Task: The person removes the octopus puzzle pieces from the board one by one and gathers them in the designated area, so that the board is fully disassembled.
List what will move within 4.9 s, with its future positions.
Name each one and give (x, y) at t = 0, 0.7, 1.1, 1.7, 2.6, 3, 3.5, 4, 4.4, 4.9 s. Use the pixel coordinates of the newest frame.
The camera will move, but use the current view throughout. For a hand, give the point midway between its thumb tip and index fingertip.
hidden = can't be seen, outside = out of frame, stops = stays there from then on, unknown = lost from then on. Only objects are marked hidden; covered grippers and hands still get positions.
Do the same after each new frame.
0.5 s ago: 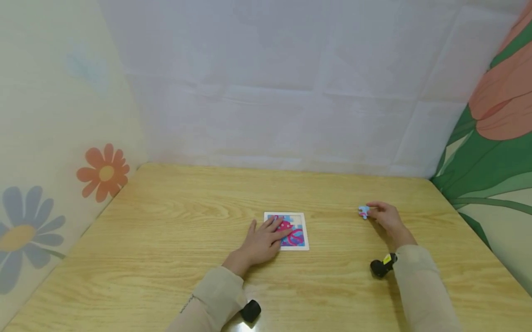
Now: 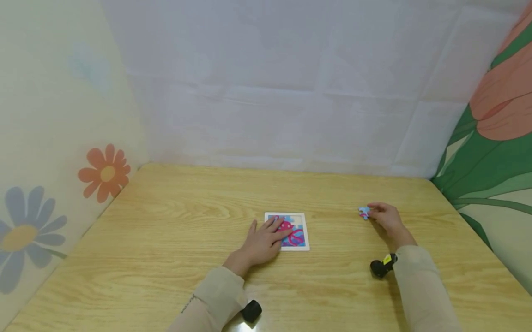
right hand: (350, 208) (352, 207) (354, 205) (350, 200) (316, 197) (297, 200) (292, 203) (287, 207) (284, 210) (280, 215)

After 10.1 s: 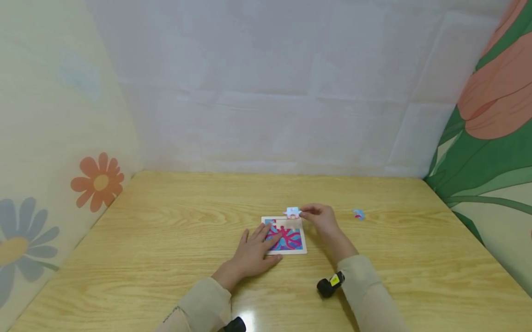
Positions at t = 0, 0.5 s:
blue and pink puzzle edge piece: (293, 212) (309, 206)
right hand: (283, 211) (299, 205)

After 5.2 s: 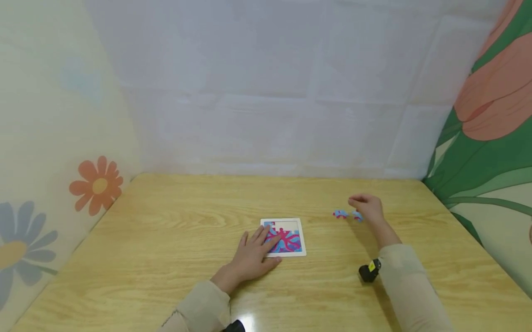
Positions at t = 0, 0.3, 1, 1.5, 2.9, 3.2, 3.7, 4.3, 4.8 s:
right hand: (332, 199) (325, 197) (311, 201) (295, 204) (261, 218) (260, 220) stops

